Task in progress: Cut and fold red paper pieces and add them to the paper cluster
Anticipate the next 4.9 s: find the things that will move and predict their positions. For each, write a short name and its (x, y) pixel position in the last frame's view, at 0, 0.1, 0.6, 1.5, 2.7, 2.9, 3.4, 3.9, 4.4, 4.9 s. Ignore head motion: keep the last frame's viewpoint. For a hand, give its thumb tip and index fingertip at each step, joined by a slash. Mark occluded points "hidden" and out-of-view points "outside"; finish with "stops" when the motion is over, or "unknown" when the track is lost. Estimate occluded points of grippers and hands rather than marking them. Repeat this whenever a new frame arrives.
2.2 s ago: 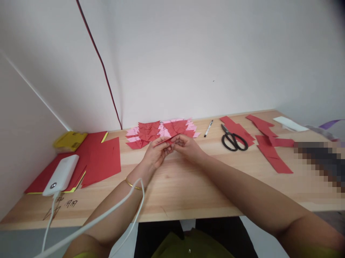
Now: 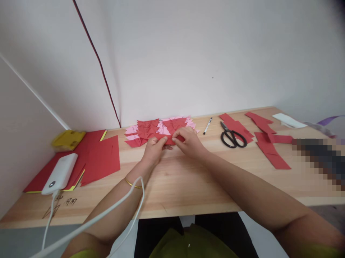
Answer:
small folded red paper piece: (165, 139) (165, 139) (166, 139) (168, 140) (166, 141) (167, 141) (171, 137) (170, 137) stops
left hand: (170, 137)/(172, 140) (170, 136)/(172, 140) (170, 137)/(169, 140) (167, 135)/(169, 139) (170, 139)/(168, 142) (170, 141)/(168, 142) (175, 142)/(172, 142) (175, 142)/(171, 144) (179, 146)/(175, 150) (173, 138)/(172, 143)

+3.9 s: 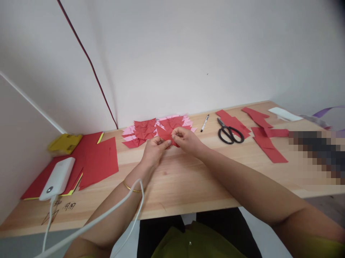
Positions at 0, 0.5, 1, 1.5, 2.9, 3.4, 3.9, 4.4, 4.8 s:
left hand: (173, 142)/(169, 143) (177, 145)/(172, 149) (170, 137)/(169, 142) (169, 136)/(171, 143) (164, 133)/(163, 138) (172, 139)/(169, 138) (172, 140)/(169, 138) (172, 140)/(169, 137) (170, 138)/(167, 136)

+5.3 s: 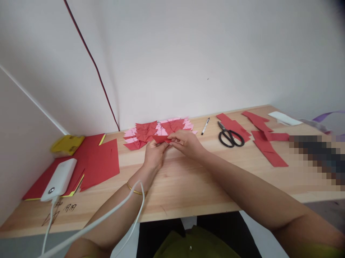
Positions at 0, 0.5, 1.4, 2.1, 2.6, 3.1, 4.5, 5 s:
small folded red paper piece: (163, 139) (163, 139) (163, 141) (165, 141) (169, 145) (169, 143) (171, 140) (170, 139)
left hand: (171, 141)/(169, 137) (172, 142)/(169, 139) (170, 140)/(168, 141) (171, 141)/(169, 141) (170, 140)/(168, 139) (171, 140)/(169, 141) (167, 137)/(169, 145) (172, 143)/(167, 147)
right hand: (171, 143)/(168, 140) (173, 141)/(173, 142) (172, 141)/(171, 142) (173, 142)/(173, 144) (174, 139)/(172, 144) (173, 142)/(174, 145) (173, 138)/(175, 143) (174, 136)/(178, 142)

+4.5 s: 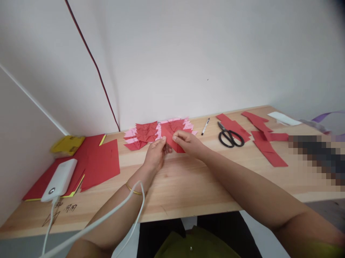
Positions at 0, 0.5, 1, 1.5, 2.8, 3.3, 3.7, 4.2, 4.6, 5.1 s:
small folded red paper piece: (171, 140) (170, 139) (168, 144) (169, 143) (168, 142) (169, 140) (171, 140) (176, 155) stops
left hand: (167, 138)/(169, 145) (172, 143)/(167, 147) (171, 140)/(168, 141) (171, 140)/(168, 139) (172, 142)/(169, 140) (173, 143)/(169, 145) (163, 135)/(168, 140) (173, 152)/(177, 152) (172, 156)/(176, 156) (173, 156)/(174, 158)
right hand: (174, 138)/(176, 143) (175, 136)/(178, 143) (171, 145)/(173, 146) (171, 142)/(173, 144) (172, 142)/(174, 143) (172, 140)/(174, 142) (174, 139)/(175, 142) (179, 151)/(181, 153) (181, 149)/(180, 150) (180, 150)/(180, 148)

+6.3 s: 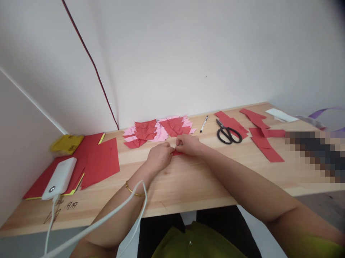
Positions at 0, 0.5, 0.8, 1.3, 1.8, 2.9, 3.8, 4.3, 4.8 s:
small folded red paper piece: (176, 152) (175, 152) (177, 151) (177, 151) (176, 150) (175, 152) (175, 151) (172, 145) (171, 140)
left hand: (171, 153)/(174, 155) (171, 153)/(176, 153) (170, 153)/(176, 152) (167, 154)/(177, 151) (172, 152)/(176, 152) (167, 153)/(172, 146) (171, 151)/(173, 152) (170, 145)/(168, 145) (170, 142)/(169, 144)
right hand: (177, 148)/(178, 146) (177, 152)/(179, 146) (183, 152)/(183, 146) (185, 149)/(188, 147) (176, 152)/(184, 146) (182, 151)/(181, 144) (176, 150)/(176, 150) (177, 144)/(178, 145) (176, 140)/(177, 141)

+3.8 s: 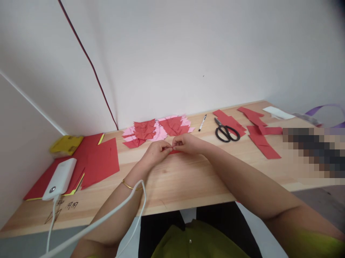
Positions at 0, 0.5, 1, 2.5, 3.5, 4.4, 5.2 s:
small folded red paper piece: (174, 150) (171, 145) (170, 139) (170, 135) (170, 139) (169, 137) (166, 140)
left hand: (170, 150)/(172, 151) (168, 145)/(166, 144) (169, 141)/(167, 143) (172, 144)/(165, 149) (170, 142)/(166, 145) stops
right hand: (175, 149)/(175, 149) (175, 143)/(176, 144) (174, 139)/(176, 140) (172, 138)/(177, 138) (174, 133)/(172, 131) (173, 140)/(174, 140) (173, 138)/(174, 138)

